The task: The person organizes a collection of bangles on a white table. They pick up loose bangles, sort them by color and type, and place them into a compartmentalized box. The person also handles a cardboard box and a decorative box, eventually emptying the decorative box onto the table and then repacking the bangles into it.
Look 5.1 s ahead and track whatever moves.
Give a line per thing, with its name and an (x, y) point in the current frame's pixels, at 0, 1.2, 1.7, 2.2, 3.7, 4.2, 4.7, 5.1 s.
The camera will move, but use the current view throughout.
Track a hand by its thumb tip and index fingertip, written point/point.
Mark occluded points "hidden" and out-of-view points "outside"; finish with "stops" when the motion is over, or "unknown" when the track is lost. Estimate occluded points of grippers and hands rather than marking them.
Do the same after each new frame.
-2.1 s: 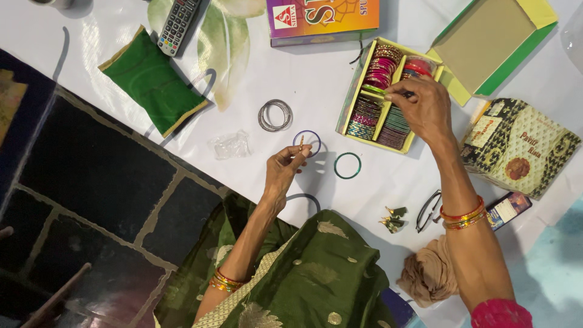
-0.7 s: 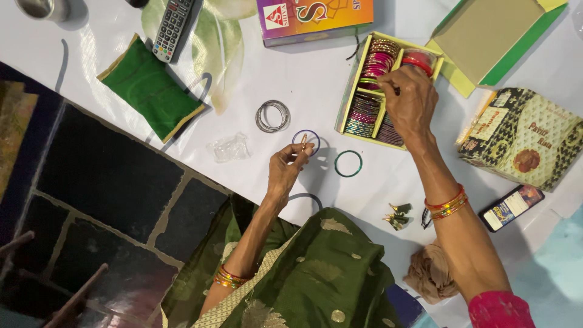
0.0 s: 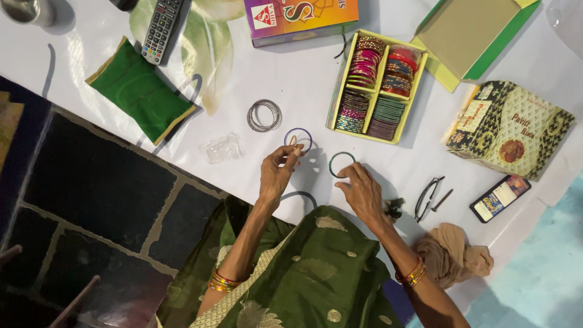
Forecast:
gold bangle: (293, 144) (308, 135) (311, 129) (313, 134) (286, 146) (254, 147) (260, 145) (268, 135)
dark green bangle: (343, 165) (332, 149) (334, 151) (332, 143) (354, 160) stops
bunch of silver bangles: (264, 116) (264, 116) (264, 116) (264, 116) (264, 116) (265, 111) (296, 115) (314, 131)
left hand: (299, 150)/(302, 148) (320, 151)/(318, 139) (320, 145)/(321, 138) (320, 149)/(320, 145) (297, 154)/(295, 149) (265, 151)/(263, 145) (270, 151)/(266, 144) (303, 153)/(283, 119)
right hand: (336, 185)/(341, 175) (348, 160)/(353, 155) (351, 162)/(355, 156) (346, 164)/(351, 158) (334, 171)/(340, 166) (278, 140)/(270, 116) (292, 131)/(298, 127) (318, 141)/(318, 134)

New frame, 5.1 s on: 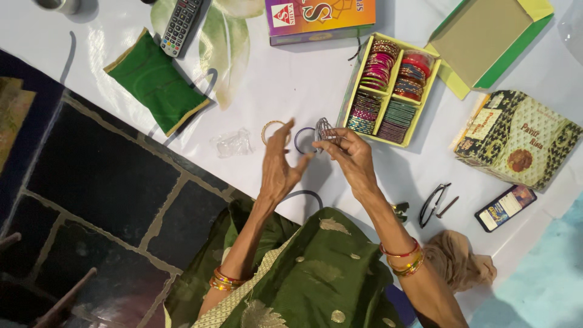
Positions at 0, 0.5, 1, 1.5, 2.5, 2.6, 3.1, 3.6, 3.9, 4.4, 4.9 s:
gold bangle: (275, 133) (275, 133) (275, 133) (275, 133) (273, 135) (273, 135) (319, 131) (307, 140) (306, 143) (360, 161) (360, 163)
blue bangle: (308, 140) (308, 140) (308, 140) (308, 140) (308, 140) (308, 140) (308, 140) (307, 142) (306, 144) (355, 164) (353, 165)
bunch of silver bangles: (324, 133) (324, 147) (341, 154) (342, 160) (352, 159) (352, 160) (356, 157) (363, 153) (382, 145) (393, 139) (394, 121)
left hand: (310, 155)/(291, 120) (333, 168)/(323, 124) (351, 182)/(343, 138) (351, 187)/(346, 147) (274, 155)/(269, 142) (274, 148)/(270, 143) (318, 150)/(314, 151) (308, 153)/(304, 149) (301, 160)/(302, 156) (352, 183)/(361, 172) (353, 135)/(353, 106)
right hand: (325, 144)/(325, 136) (349, 146)/(339, 148) (337, 165)/(328, 162) (338, 171)/(329, 174) (356, 174)/(353, 171) (357, 174)/(352, 171) (359, 172)/(355, 170) (367, 168)/(362, 164) (386, 159)/(381, 154) (398, 152)/(394, 148) (392, 131)/(397, 125)

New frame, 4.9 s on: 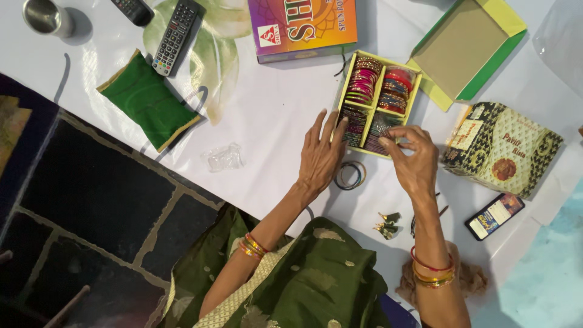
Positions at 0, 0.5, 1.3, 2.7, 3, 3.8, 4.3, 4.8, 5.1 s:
bunch of silver bangles: (383, 130) (377, 113) (360, 98) (426, 121) (420, 122) (394, 108) (388, 107) hidden hidden
left hand: (345, 144)/(344, 117) (354, 138)/(349, 109) (355, 139)/(349, 110) (371, 102)/(362, 68) (372, 102)/(369, 72) (368, 130)/(378, 111) (371, 132)/(375, 111) (367, 131)/(376, 103) (368, 135)/(381, 104)
right hand: (381, 139)/(387, 134) (380, 125)/(385, 117) (361, 113)/(357, 94) (423, 127)/(429, 113) (420, 129)/(423, 115) (402, 115)/(396, 102) (394, 115)/(402, 92) (377, 128)/(401, 101) (373, 130)/(397, 104)

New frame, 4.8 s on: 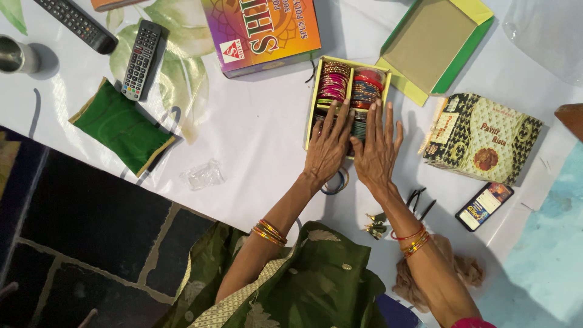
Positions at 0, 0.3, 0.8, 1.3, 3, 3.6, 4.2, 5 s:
yellow compartment bangle box: (349, 108) (349, 108) (351, 109) (349, 110) (349, 108) (340, 118) (346, 120) hidden
green and yellow Maruti box lid: (435, 46) (435, 46) (435, 46) (435, 46) (496, 38) (349, 108) (349, 114) (354, 116)
left hand: (346, 138)/(350, 109) (348, 142)/(356, 110) (345, 128)/(341, 99) (342, 125)/(322, 93) (356, 146)/(315, 98) (331, 146)/(299, 132) (318, 151)/(301, 143) (321, 143)/(307, 127)
right hand: (353, 135)/(375, 105) (350, 137)/(372, 109) (352, 139)/(372, 112) (348, 137)/(372, 110) outside (384, 60)/(382, 57) (362, 59)/(352, 53) (350, 67)/(354, 69)

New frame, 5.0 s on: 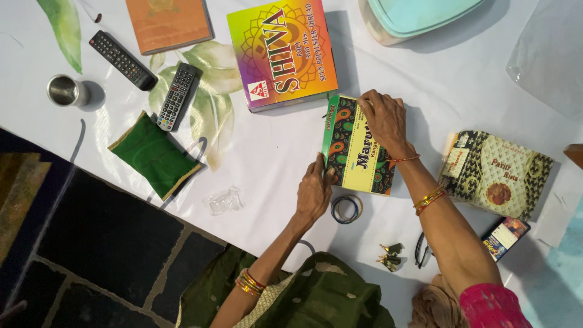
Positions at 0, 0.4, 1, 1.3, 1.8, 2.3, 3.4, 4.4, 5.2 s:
green and yellow Maruti box lid: (363, 146) (360, 138) (364, 142) (366, 141) (370, 137) (292, 80) (288, 46) (284, 43) (288, 49)
left hand: (332, 169)/(319, 153) (331, 166)/(316, 153) (337, 157)/(329, 164) (346, 155)/(331, 166) (343, 154)/(326, 156) (267, 107)/(268, 118) (286, 14)/outside outside (292, 201)/(305, 198)
right hand: (360, 100)/(364, 102) (363, 102)/(371, 89) (400, 156)/(386, 157) (406, 153)/(390, 151) (408, 156)/(392, 149) (350, 111)/(338, 107) (319, 126)/(338, 105) (308, 78)/(329, 64) (329, 225)/(333, 199)

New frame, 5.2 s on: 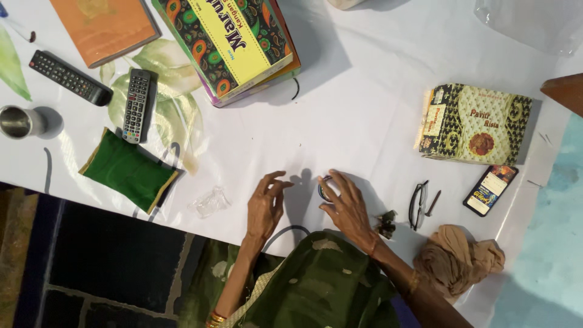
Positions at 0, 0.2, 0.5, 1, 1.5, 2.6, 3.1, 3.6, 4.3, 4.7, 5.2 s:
blue bangle: (329, 190) (332, 190) (397, 194) stops
dark green bangle: (330, 190) (333, 190) (398, 194) stops
patterned Pavitr Rista box lid: (475, 124) (475, 124) (475, 124) (463, 124) (459, 122) (344, 137) (267, 127) (255, 141) (248, 145) stops
gold decorative bangle box base: (472, 128) (472, 128) (472, 128) (460, 128) (457, 125) (345, 143) (346, 139) (346, 139) (340, 138) (340, 141) (347, 147)
left hand: (278, 189)/(291, 183) (283, 194)/(295, 187) (284, 194)/(294, 188) (285, 195)/(295, 192) (293, 195)/(302, 191) (305, 174)/(290, 142) (288, 188)/(274, 171) (271, 191)/(258, 185) (252, 192)/(233, 184) (313, 190)/(290, 165) (321, 180)/(291, 150)
right hand: (321, 207)/(321, 180) (329, 201)/(325, 185) (382, 198)/(390, 180) (447, 146)/(436, 151) (439, 144)/(435, 148) (356, 176)/(370, 163) (275, 192)/(277, 167) (305, 202)/(304, 178) (354, 104)/(359, 93) (355, 108)/(359, 106) (373, 118)/(375, 118)

